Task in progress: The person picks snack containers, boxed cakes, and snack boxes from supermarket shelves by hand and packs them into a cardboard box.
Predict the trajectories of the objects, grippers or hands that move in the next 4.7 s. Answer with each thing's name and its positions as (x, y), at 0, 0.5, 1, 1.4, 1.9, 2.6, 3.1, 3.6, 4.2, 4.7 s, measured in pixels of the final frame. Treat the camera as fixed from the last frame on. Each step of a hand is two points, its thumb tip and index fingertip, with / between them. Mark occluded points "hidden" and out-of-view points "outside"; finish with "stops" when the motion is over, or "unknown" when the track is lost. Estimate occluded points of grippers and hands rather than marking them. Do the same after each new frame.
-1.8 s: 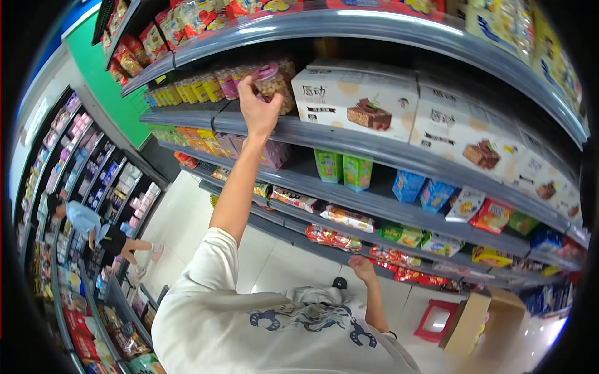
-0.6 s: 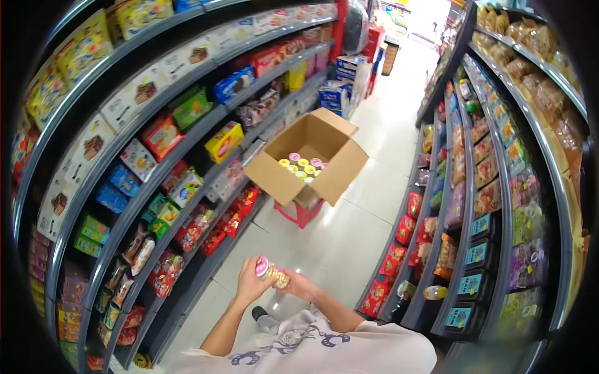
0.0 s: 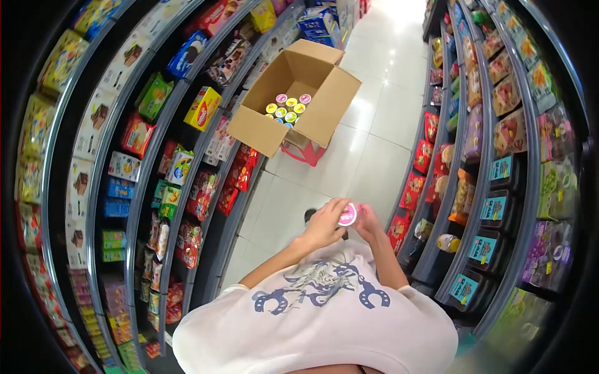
pink-lidded snack jar: (348, 215) (320, 151) (284, 113) (275, 92) (291, 71) (297, 92) stops
left hand: (344, 226)/(346, 200) (313, 158)/(312, 132) (283, 114)/(281, 97) (276, 92)/(272, 79) (292, 77)/(288, 67) (297, 96)/(297, 89) (299, 97)/(301, 90) (293, 89)/(293, 85) (264, 151)/(260, 149) (361, 279)/(363, 280)
right hand: (360, 204)/(348, 204) (337, 150)/(325, 152) (303, 113)/(297, 120) (289, 95)/(294, 98) (296, 85)/(297, 86) (296, 83)/(294, 86) (299, 79)/(297, 83) (296, 82)/(294, 86) (289, 104)/(287, 109) (299, 266)/(302, 270)

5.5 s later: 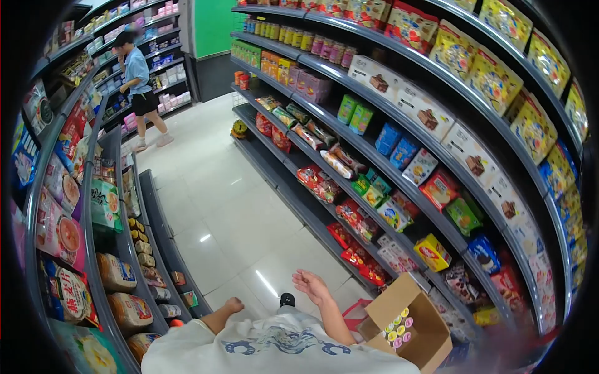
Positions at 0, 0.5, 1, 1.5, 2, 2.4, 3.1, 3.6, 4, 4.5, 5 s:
white chocolate cake box: (373, 79) (373, 79) (373, 79) (373, 79) (373, 79) (377, 77) (374, 77) (360, 83) (327, 127) (307, 200) (256, 234)
white chocolate cake box: (422, 111) (422, 111) (422, 111) (422, 111) (422, 111) (425, 107) (420, 105) (407, 111) (343, 194) (282, 287) (272, 335)
left hand: (243, 306)/(240, 305) (226, 294)/(226, 296) (218, 218)/(218, 220) (314, 152)/(318, 149) (373, 82)/(380, 73) (378, 81)/(383, 65) (369, 76)/(379, 60) (347, 81)/(354, 71) (316, 119)/(327, 107) (297, 196)/(312, 190) (253, 230)/(260, 221)
right hand: (303, 273)/(297, 271) (278, 231)/(273, 234) (278, 196)/(275, 198) (359, 192)/(361, 193) (413, 98)/(417, 91) (411, 100)/(424, 89) (423, 111)/(433, 95) (406, 114)/(407, 96) (327, 192)/(348, 190) (271, 284)/(283, 298) (261, 333)/(264, 345)

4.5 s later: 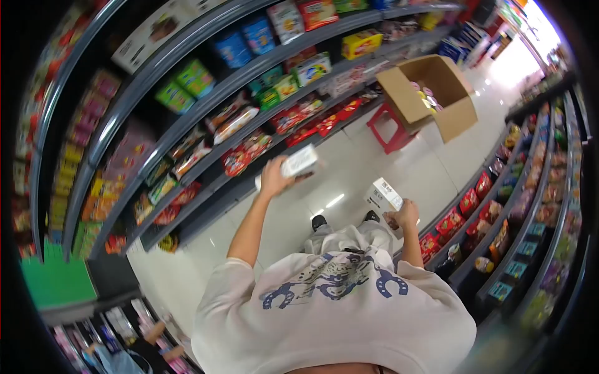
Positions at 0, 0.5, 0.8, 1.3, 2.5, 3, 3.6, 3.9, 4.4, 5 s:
white chocolate cake box: (290, 166) (311, 228) (343, 183) (415, 129) (433, 86) (433, 95) (433, 90) hidden hidden hidden
white chocolate cake box: (386, 203) (425, 214) (441, 201) (462, 177) (478, 95) (473, 92) (469, 89) (453, 80) (441, 91) (436, 92)
left hand: (292, 179)/(285, 159) (312, 232)/(300, 224) (354, 191)/(344, 177) (427, 127)/(419, 111) (440, 77)/(433, 77) (437, 88)/(433, 91) (441, 90)/(436, 91) (448, 76)/(443, 79) (439, 86)/(432, 89) (472, 96)/(469, 93)
right hand: (389, 215)/(403, 203) (427, 225)/(436, 223) (446, 210)/(452, 209) (470, 181)/(473, 182) (488, 97)/(480, 93) (483, 94)/(477, 92) (478, 89)/(474, 89) (459, 77)/(456, 84) (486, 98)/(483, 100) (476, 92)/(472, 94)

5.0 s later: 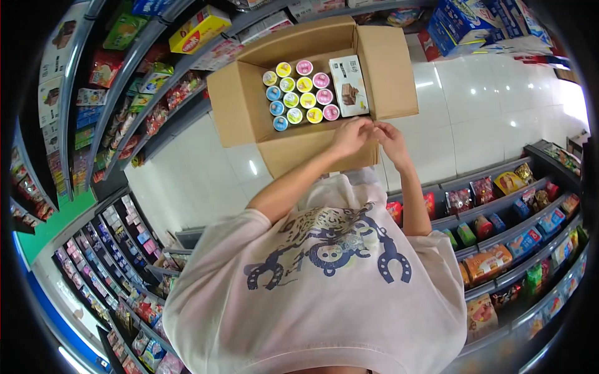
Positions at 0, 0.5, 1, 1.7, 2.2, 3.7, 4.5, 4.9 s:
white chocolate cake box: hidden hidden hidden (48, 106) (48, 106) (42, 116) (95, 172) (173, 176)
white chocolate cake box: hidden hidden hidden hidden hidden hidden (185, 190) (239, 231)
left hand: (364, 133)/(367, 124) (274, 174)/(275, 170) (255, 224)/(254, 221) (197, 214)/(198, 213) (131, 149)/(128, 142) (45, 125)/(34, 127) (98, 176)/(86, 177) (165, 180)/(162, 161)
right hand: (377, 130)/(375, 126) (372, 152)/(368, 154) (323, 189)/(327, 189) (174, 188)/(177, 183) (176, 166)/(181, 161) unknown

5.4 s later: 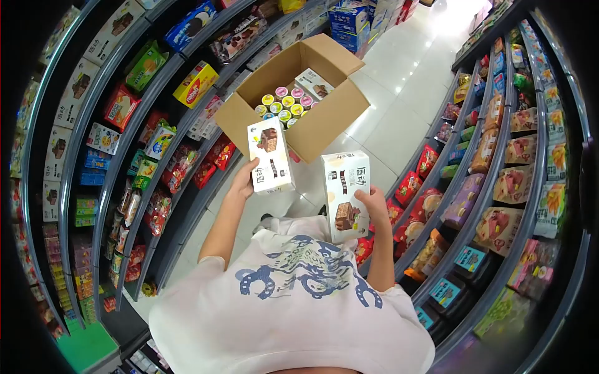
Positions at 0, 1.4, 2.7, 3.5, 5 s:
white chocolate cake box: (271, 155) (316, 82) stops
white chocolate cake box: (347, 196) (369, 90) (300, 91) stops
left hand: (259, 159)/(265, 156) (318, 92)/(310, 91) (301, 89)/(296, 91) (321, 106)/(315, 110) (317, 104)/(305, 101)
right hand: (355, 193)/(355, 187) (370, 79)/(374, 89) (377, 84)/(375, 90) (388, 74)/(382, 77) (409, 54)/(402, 58)

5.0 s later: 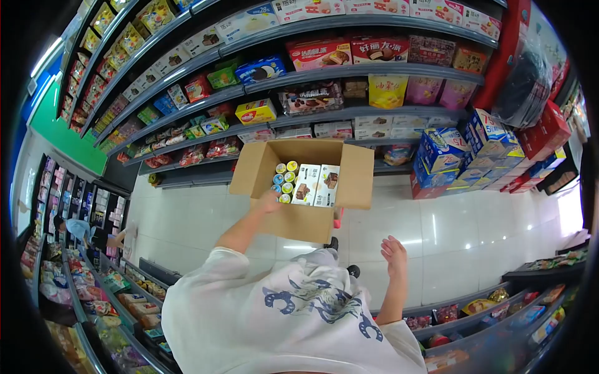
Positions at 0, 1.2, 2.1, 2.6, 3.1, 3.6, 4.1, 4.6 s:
blue and white cake box: (247, 22) (251, 19) (244, 41) (272, 139) (282, 175) (291, 186) (290, 186) (287, 181)
pink and white cake box: (309, 8) (309, 8) (305, 9) (355, 110) (355, 143) (349, 148) (340, 154) (338, 157)
left hand: (280, 204)/(280, 194) (237, 22)/(237, 10) (243, 53)/(240, 38) (267, 139)/(258, 133) (279, 173)/(271, 170) (282, 183)/(277, 180) (281, 184)/(280, 182) (277, 180)/(272, 177)
right hand: (392, 240)/(389, 237) (309, 16)/(305, 6) (307, 10)/outside (358, 115)/(360, 88) (358, 146)/(357, 119) (348, 153)/(348, 126) (339, 157)/(338, 131) (337, 159)/(339, 135)

